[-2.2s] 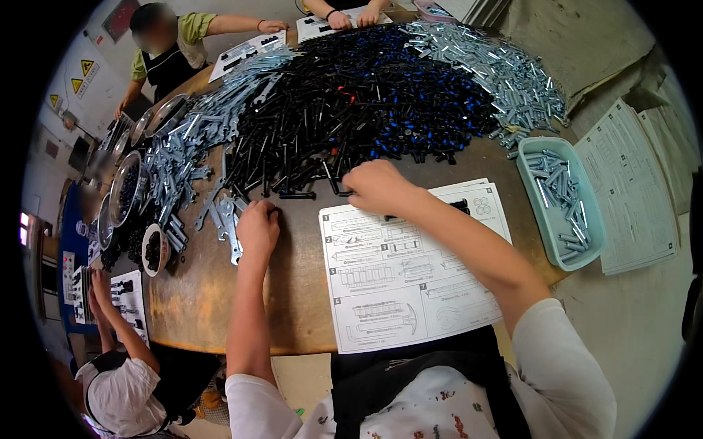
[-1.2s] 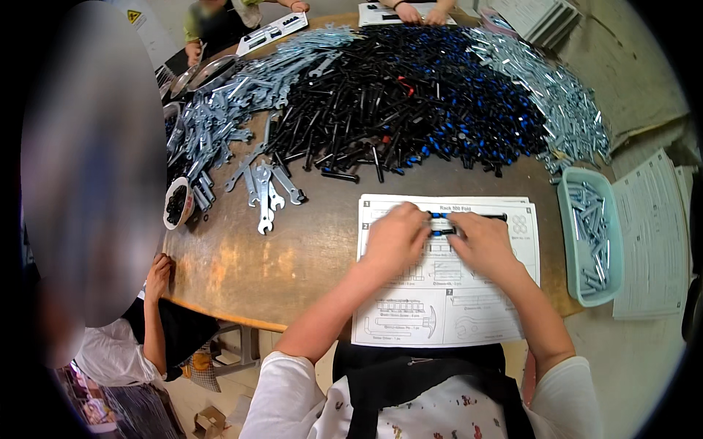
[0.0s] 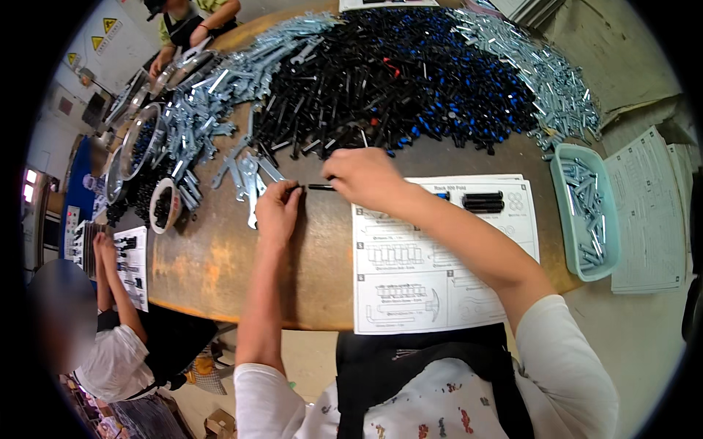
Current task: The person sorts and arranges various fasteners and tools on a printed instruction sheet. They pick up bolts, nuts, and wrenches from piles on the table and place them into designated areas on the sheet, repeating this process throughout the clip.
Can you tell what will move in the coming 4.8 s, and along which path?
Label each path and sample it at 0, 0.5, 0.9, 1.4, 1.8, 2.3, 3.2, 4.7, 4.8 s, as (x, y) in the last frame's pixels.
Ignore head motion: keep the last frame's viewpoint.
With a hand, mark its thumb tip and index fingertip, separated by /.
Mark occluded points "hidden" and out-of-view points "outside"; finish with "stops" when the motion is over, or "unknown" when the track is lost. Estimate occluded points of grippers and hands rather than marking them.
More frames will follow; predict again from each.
row of short black-and-blue bolts: hidden (404, 245) (410, 252) (410, 252) (409, 244) (403, 255) (400, 249) (394, 249) (386, 250)
left hand: (304, 191)/(300, 184) (411, 264)/(412, 255) (402, 186)/(398, 171) (388, 177)/(380, 169) (404, 258)/(398, 252) (405, 262)/(399, 253) (379, 254)/(376, 244) (371, 248)/(369, 247) (363, 245)/(365, 238)
right hand: (339, 180)/(336, 175) (411, 241)/(414, 241) (448, 147)/(442, 141) (421, 151)/(423, 146) (411, 232)/(406, 228) (406, 234)/(403, 230) (429, 198)/(425, 191) (384, 223)/(383, 219) (374, 226)/(374, 225)

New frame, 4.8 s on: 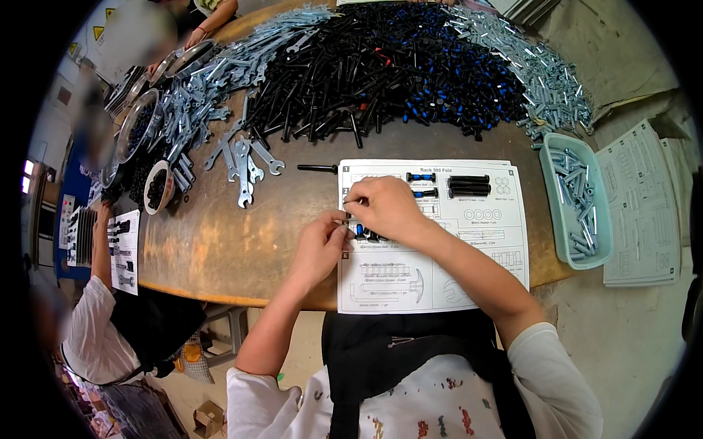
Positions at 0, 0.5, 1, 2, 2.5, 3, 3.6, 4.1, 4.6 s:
long silver pins: hidden hidden hidden hidden (550, 177) (365, 208) (373, 207) stops
left hand: (344, 229)/(346, 223) (370, 247)/(370, 218) (372, 246)/(371, 225) (308, 222)/(305, 205) (310, 224)/(311, 218) (311, 225)/(313, 219) (399, 149)/(398, 145) (444, 150)/(440, 128) (458, 145)/(454, 131)
right hand: (353, 209)/(354, 208) (394, 243)/(391, 221) (390, 244)/(386, 226) (549, 186)/(553, 180) (553, 195)/(554, 185) (388, 209)/(389, 211) (512, 124)/(515, 112) (477, 87)/(488, 72) (485, 138)/(483, 125)

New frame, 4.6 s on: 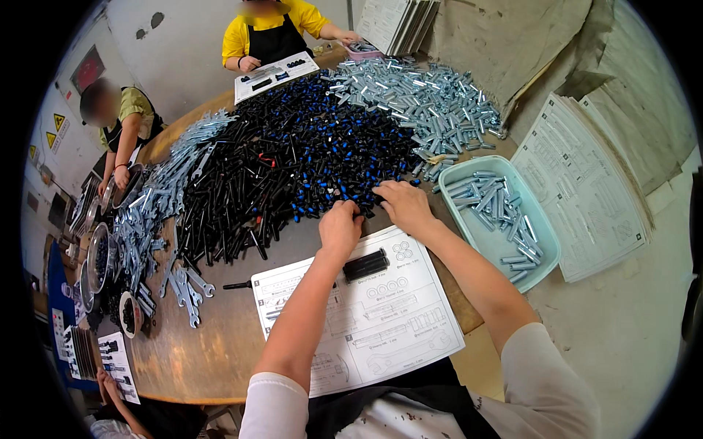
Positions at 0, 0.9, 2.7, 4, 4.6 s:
small bunch of black-and-blue bolts: hidden (442, 285) (417, 316) (429, 317) (428, 317)
left hand: (361, 219)/(354, 207) (422, 319)/(432, 311) (404, 325)/(404, 300) (425, 329)/(425, 301) (262, 326)/(257, 315)
right hand: (384, 203)/(378, 191) (441, 290)/(439, 283) (418, 316)/(416, 302) (440, 327)/(434, 310) (428, 157)/(430, 149)

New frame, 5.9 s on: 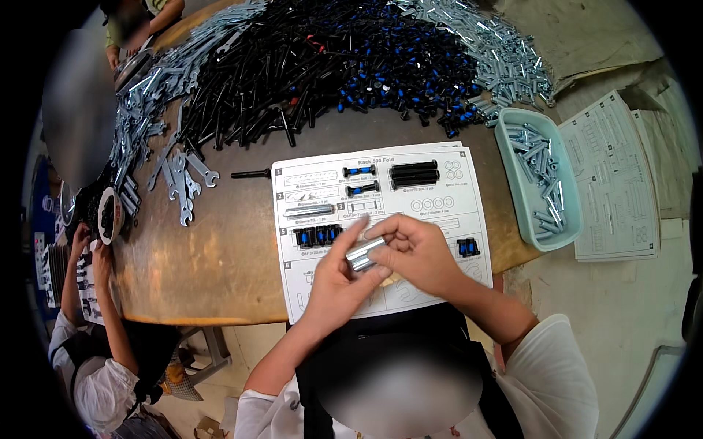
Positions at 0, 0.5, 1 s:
bunch of silver metal sleeves: (365, 255) (375, 228) (373, 230)
left hand: (379, 268)/(358, 219) (284, 357)/(284, 345) (365, 250)/(361, 234)
right hand: (375, 252)/(368, 236) (380, 226)/(380, 217) (387, 228)/(384, 217)

